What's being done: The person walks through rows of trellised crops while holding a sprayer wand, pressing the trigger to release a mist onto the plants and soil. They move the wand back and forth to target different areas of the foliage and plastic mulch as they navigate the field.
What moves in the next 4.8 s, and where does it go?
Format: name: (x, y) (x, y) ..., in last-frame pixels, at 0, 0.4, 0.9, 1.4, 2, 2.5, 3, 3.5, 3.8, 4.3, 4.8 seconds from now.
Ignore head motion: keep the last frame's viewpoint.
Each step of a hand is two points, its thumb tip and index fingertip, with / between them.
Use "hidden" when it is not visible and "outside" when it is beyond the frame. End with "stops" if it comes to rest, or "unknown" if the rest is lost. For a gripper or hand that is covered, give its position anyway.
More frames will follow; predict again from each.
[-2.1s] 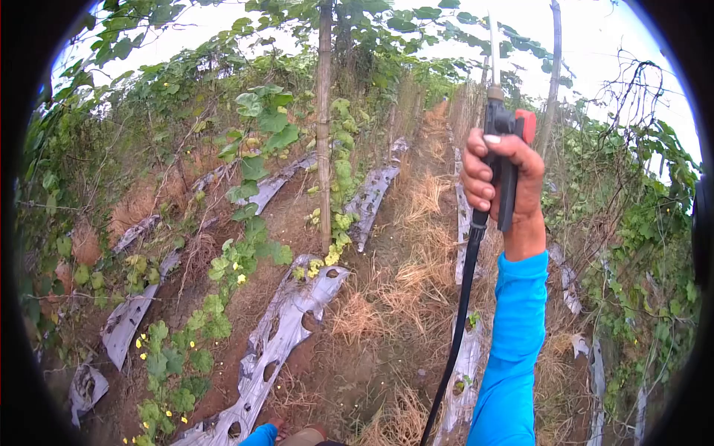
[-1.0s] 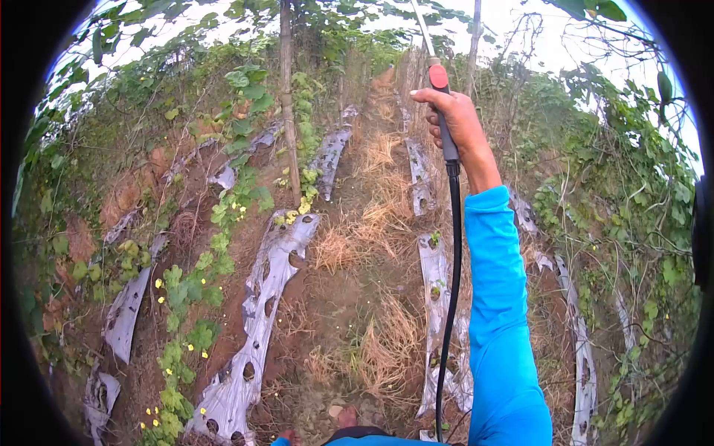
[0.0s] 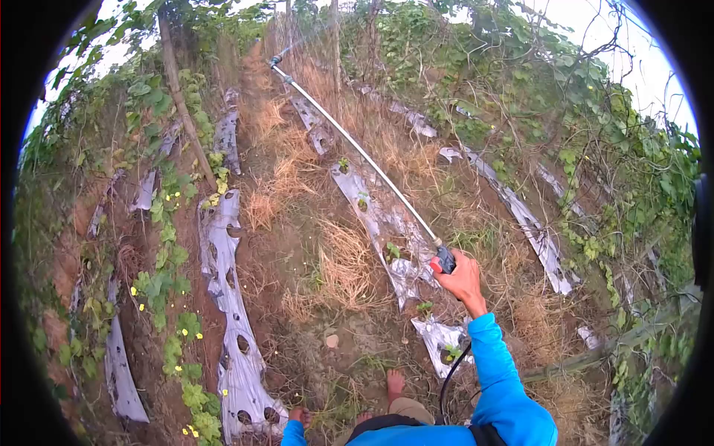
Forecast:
metal sprayer wand with black and red trigger handle: (437, 242) (471, 266) (538, 337) (638, 373) hidden hidden hidden hidden hidden hidden hidden
left hand: (304, 409)/(307, 412) (311, 435)/(315, 437) outside outside outside outside unknown
right hand: (436, 268)/(447, 260) (471, 298)/(481, 285) (530, 366)/(539, 355) (612, 405)/(616, 393) unknown

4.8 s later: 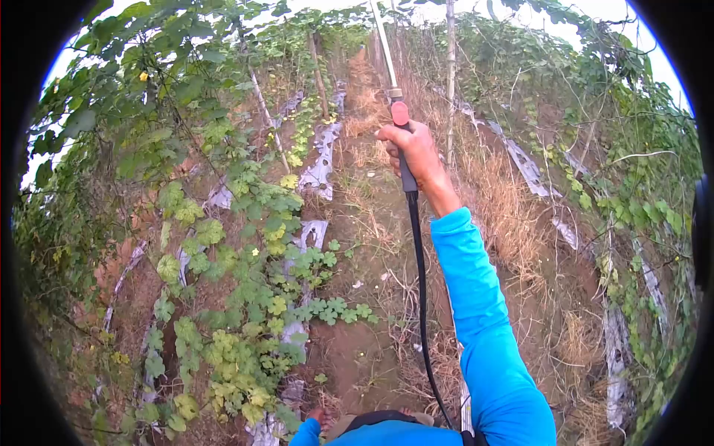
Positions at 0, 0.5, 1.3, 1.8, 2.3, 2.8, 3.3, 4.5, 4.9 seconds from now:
metal sprayer wand with black and red trigger handle: (396, 94) (459, 292) outside hidden hidden hidden hidden hidden hidden
left hand: (327, 411)/(331, 414) outside outside outside outside unknown
right hand: (387, 139)/(391, 145) (439, 330)/(455, 320) outside unknown

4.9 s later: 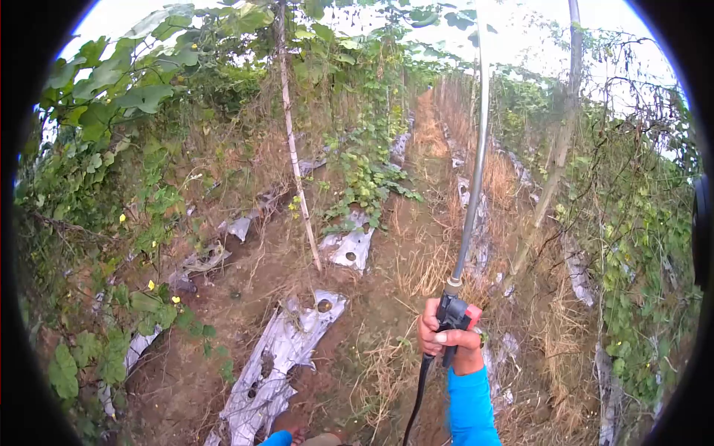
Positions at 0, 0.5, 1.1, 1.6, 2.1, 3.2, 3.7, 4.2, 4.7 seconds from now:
metal sprayer wand with black and red trigger handle: (453, 287) (119, 228) hidden hidden hidden hidden hidden hidden hidden
left hand: (303, 430)/(306, 435) outside outside outside outside unknown
right hand: (442, 337)/(439, 324) (178, 393)/(208, 369) unknown

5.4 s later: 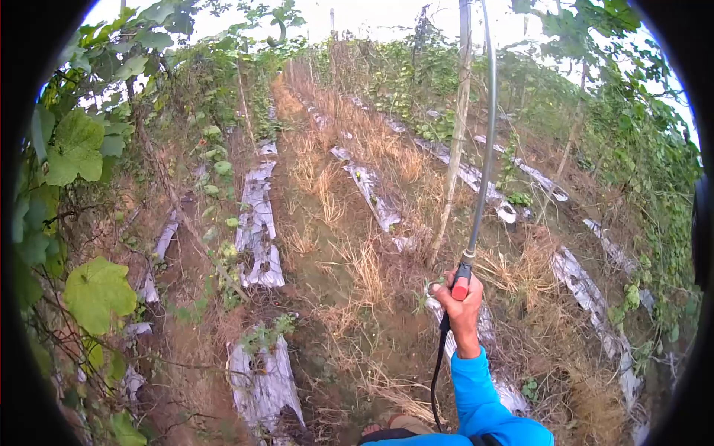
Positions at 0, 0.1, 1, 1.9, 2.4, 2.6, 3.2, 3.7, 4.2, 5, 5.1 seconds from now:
metal sprayer wand with black and red trigger handle: (467, 259) (486, 276) (580, 437) hidden hidden hidden hidden hidden hidden hidden hidden
left hand: (320, 440)/(324, 444) outside outside outside unknown
right hand: (435, 290)/(451, 288) (456, 305)/(472, 304) outside unknown

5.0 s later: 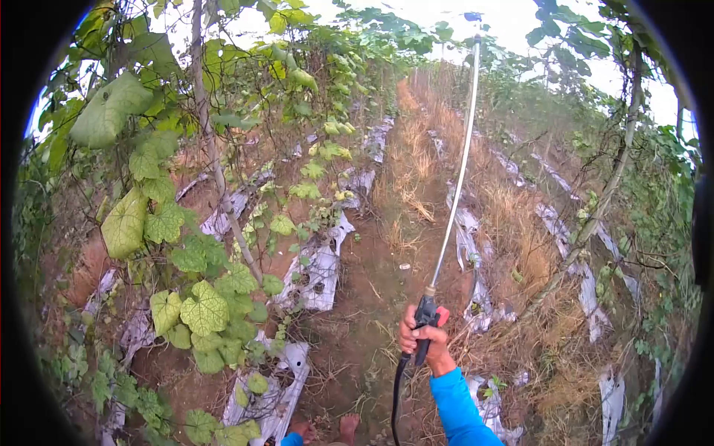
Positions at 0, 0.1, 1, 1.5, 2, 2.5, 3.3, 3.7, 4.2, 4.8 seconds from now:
metal sprayer wand with black and red trigger handle: (430, 292) (436, 347) outside hidden hidden hidden hidden hidden hidden hidden
left hand: (308, 427)/(311, 430) (314, 436)/(316, 439) outside outside outside unknown
right hand: (420, 333)/(416, 325) (426, 388)/(421, 376) outside unknown

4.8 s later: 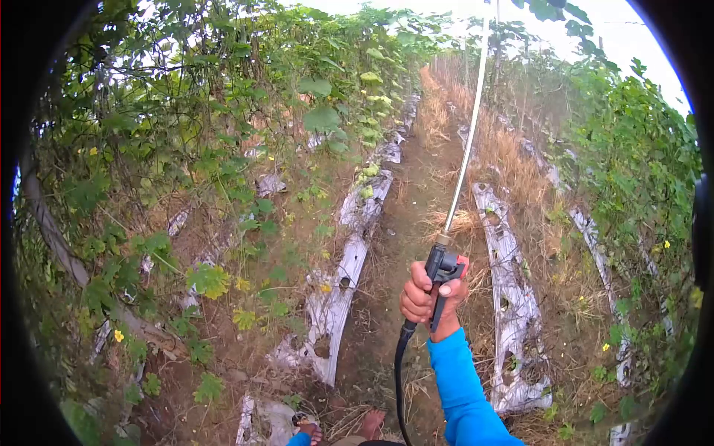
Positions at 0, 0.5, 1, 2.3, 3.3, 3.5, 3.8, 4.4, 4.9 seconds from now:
metal sprayer wand with black and red trigger handle: (443, 240) (514, 377) outside hidden hidden hidden hidden hidden hidden
left hand: (317, 424)/(319, 431) outside outside unknown
right hand: (447, 292)/(431, 288) (481, 411)/(491, 406) outside unknown

